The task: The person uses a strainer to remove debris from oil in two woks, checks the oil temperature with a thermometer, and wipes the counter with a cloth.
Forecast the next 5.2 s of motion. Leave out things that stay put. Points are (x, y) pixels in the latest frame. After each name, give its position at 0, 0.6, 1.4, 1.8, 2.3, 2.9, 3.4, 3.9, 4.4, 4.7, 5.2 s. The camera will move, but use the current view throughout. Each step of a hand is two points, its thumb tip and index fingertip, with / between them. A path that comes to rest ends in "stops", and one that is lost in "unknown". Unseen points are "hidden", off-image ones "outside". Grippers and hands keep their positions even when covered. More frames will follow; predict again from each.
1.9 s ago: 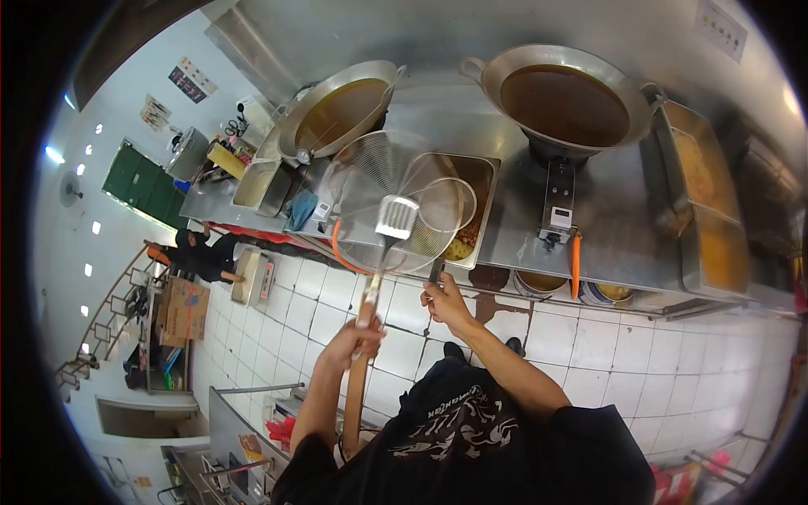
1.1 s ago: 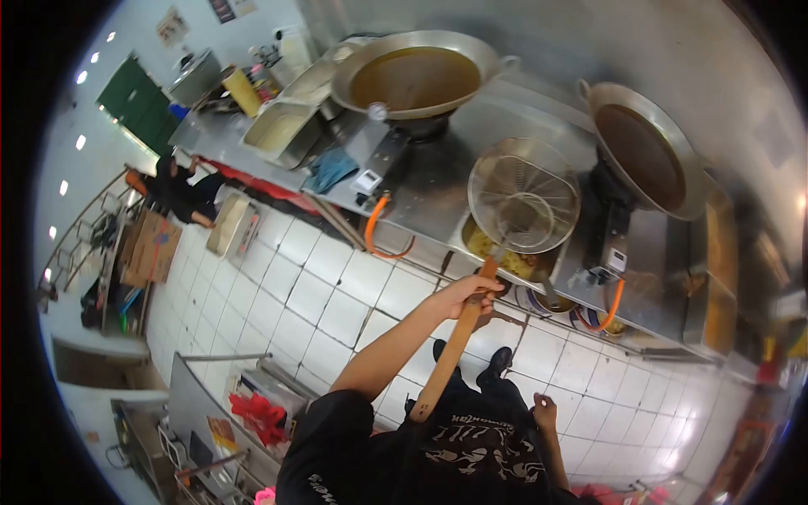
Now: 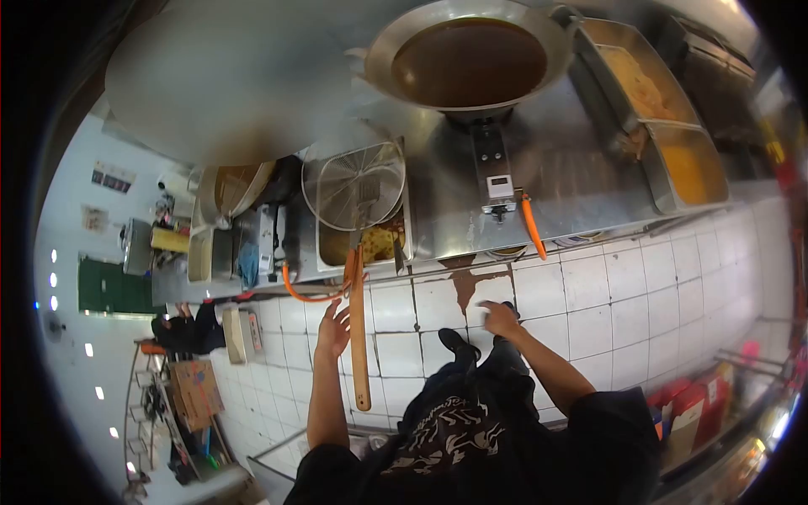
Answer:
blue cloth: (249, 263) (249, 263) (254, 275) (298, 323) (278, 376) (340, 396) (331, 394) (324, 395) (310, 395) (326, 387) (353, 398)
dial thermometer with long probe: hidden hidden hidden hidden (307, 333) (307, 333) (307, 333) (306, 335) (294, 339) (260, 337) (250, 452)
left hand: (335, 300)/(341, 296) (243, 282)/(235, 278) (258, 276)/(256, 271) (282, 318)/(280, 311) (276, 380)/(273, 378) (335, 410)/(340, 409) (324, 400)/(328, 402) (315, 399)/(321, 404) (304, 400)/(311, 404) (310, 383)/(319, 386) (341, 403)/(341, 400)
right hand: (483, 313)/(478, 300) (537, 385)/(537, 384) (395, 363)/(402, 358) (302, 321)/(316, 321) (370, 348)/(392, 349) (321, 327)/(321, 316) (303, 335)/(299, 325) (305, 336)/(304, 333) (292, 344)/(291, 337) (258, 342)/(257, 332) (244, 444)/(257, 466)

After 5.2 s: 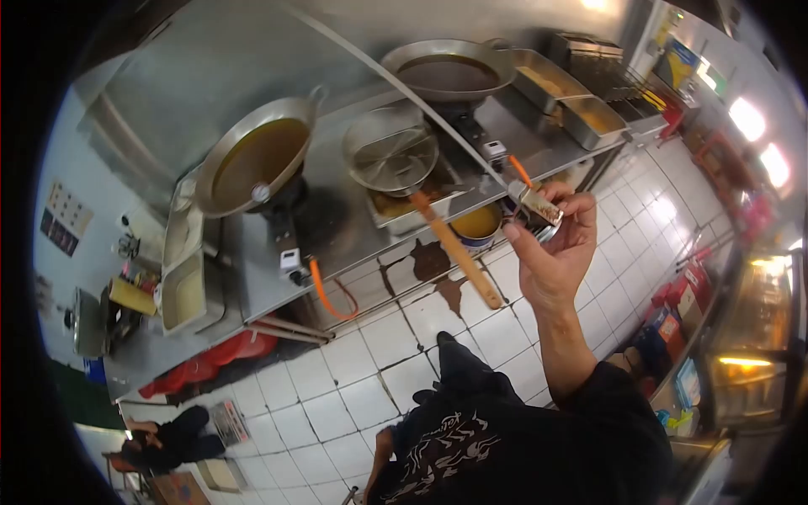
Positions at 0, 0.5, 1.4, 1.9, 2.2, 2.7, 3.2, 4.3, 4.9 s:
blue cloth: (404, 420) (440, 415) hidden hidden hidden (477, 336) (480, 181) (474, 178) (484, 198)
dial thermometer with long probe: (528, 205) (553, 68) (498, 82) (488, 89) stops
left hand: (397, 428)/(395, 425) (435, 407)/(433, 412) (506, 393)/(502, 397) (486, 402)/(480, 406) (480, 400)/(472, 402) (474, 329)/(469, 332) (507, 277)/(492, 280) (505, 409)/(503, 411) (520, 407)/(518, 409)
right hand: (503, 227)/(550, 203) (548, 74)/(554, 61) (509, 85)/(500, 82) (497, 90)/(492, 89) (501, 91)/(499, 90) (514, 147)/(509, 140) (486, 185)/(484, 175) (479, 194)/(474, 184) (495, 196)/(487, 181)

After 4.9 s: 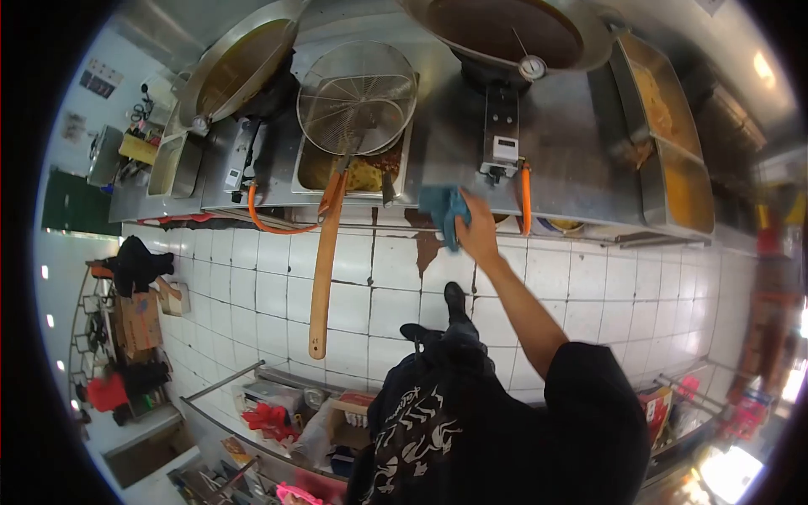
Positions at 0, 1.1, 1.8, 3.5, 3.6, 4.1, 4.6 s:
blue cloth: (444, 211) (465, 283) (543, 202) (442, 300) (400, 310) (273, 353) (263, 262)
left hand: (372, 409)/(372, 409) (375, 388)/(369, 383) (368, 381)/(365, 377) (339, 371)/(336, 370) (350, 348)/(339, 340) (270, 346)/(269, 346) (252, 325)/(258, 319)
right hand: (460, 215)/(463, 190) (481, 256)/(478, 258) (549, 230)/(544, 208) (455, 290)/(449, 293) (410, 302)/(406, 307) (276, 358)/(284, 346) (262, 262)/(268, 243)

